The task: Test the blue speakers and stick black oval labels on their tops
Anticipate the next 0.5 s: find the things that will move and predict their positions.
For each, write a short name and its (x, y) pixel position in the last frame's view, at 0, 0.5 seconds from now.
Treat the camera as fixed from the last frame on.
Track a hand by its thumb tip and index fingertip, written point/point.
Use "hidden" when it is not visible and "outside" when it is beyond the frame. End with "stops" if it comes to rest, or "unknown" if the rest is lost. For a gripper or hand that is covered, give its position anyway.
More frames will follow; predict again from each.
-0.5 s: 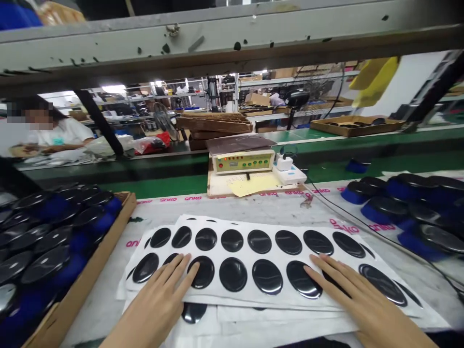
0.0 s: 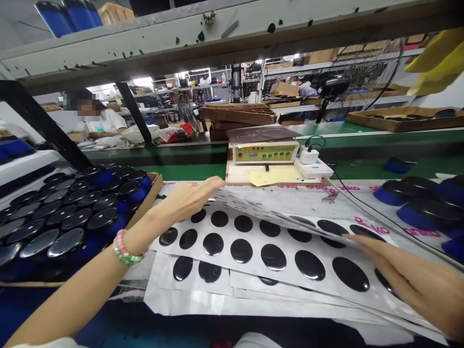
white sheet of black oval labels: (279, 211) (272, 231)
left hand: (197, 189)/(217, 186) (210, 247)/(209, 240)
right hand: (370, 254)/(347, 229) (382, 273)/(333, 262)

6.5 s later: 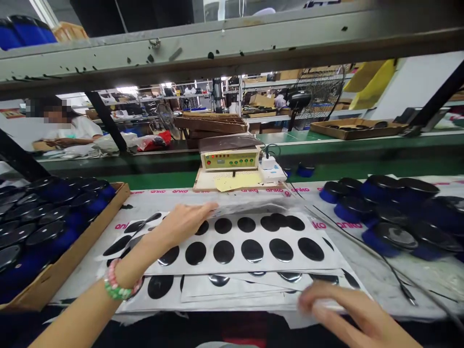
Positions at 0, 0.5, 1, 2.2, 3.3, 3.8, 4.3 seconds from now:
white sheet of black oval labels: (250, 205) (215, 238) (229, 231) (201, 244) stops
blue speaker with black top: (305, 170) (305, 170) (305, 170) (305, 170) (305, 170) (298, 171) (388, 198)
left hand: (203, 214)/(214, 210) (218, 262)/(216, 255) (218, 233)/(221, 231) (291, 260)/(301, 252) unknown
right hand: (304, 291)/(291, 286) (285, 260)/(275, 254) (289, 238)/(279, 232) (317, 258)/(300, 238) (297, 208)/(289, 208) (289, 165)/(292, 160) (371, 199)/(399, 192)

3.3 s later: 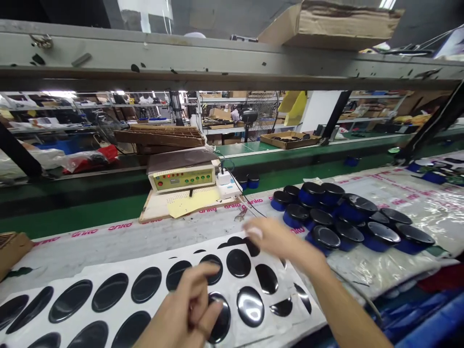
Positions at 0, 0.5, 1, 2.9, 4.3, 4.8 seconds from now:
blue speaker with black top: (252, 182) (250, 184) (315, 204) (311, 207) stops
bunch of thin black trim rings: hidden (239, 276) (238, 269) hidden hidden outside
right hand: (248, 229)/(242, 229) (241, 179)/(244, 174) (304, 207)/(321, 197) (246, 290)/(228, 254) (248, 284)/(226, 264) (237, 284)/(226, 261)

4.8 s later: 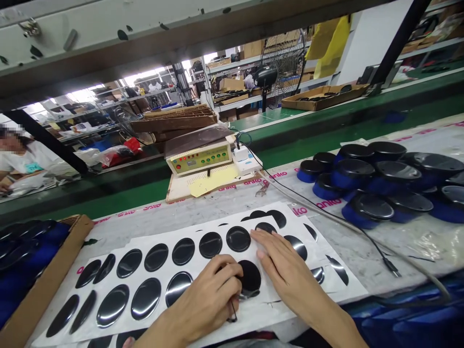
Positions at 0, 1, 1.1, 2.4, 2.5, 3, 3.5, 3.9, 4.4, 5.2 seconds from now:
bunch of thin black trim rings: (233, 309) (167, 303) (215, 275) (198, 249) (213, 265) (225, 291) (183, 290) (227, 248) (221, 252) (190, 298)
left hand: (231, 289)/(242, 298) (210, 274)/(214, 284) (230, 249)/(241, 249) (213, 229)/(203, 241) (213, 250)/(220, 243) (225, 271)/(242, 267) (193, 262)/(193, 263) (224, 237)/(243, 235) (224, 241)/(239, 235) (182, 285)/(212, 254)
right hand: (262, 256)/(249, 235) (274, 256)/(268, 228) (274, 251)/(270, 221) (273, 243)/(269, 223) (270, 245)/(265, 225) (252, 258)/(244, 240) (252, 260)/(242, 241) (253, 259)/(244, 241) (254, 258)/(244, 241) (256, 254)/(245, 238)

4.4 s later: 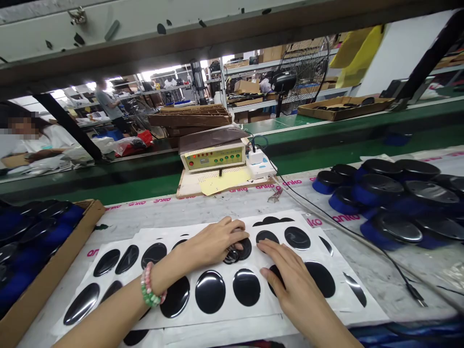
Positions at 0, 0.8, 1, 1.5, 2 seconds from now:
bunch of thin black trim rings: (232, 254) (201, 297) (217, 295) (192, 323) (210, 305)
left hand: (235, 243)/(251, 239) (192, 283)/(225, 255) (203, 281)/(233, 269) (203, 298)/(210, 298) (221, 288)/(228, 285)
right hand: (266, 265)/(256, 246) (268, 261)/(257, 243) (255, 263)/(241, 245) (247, 263)/(236, 250) (250, 265)/(239, 251)

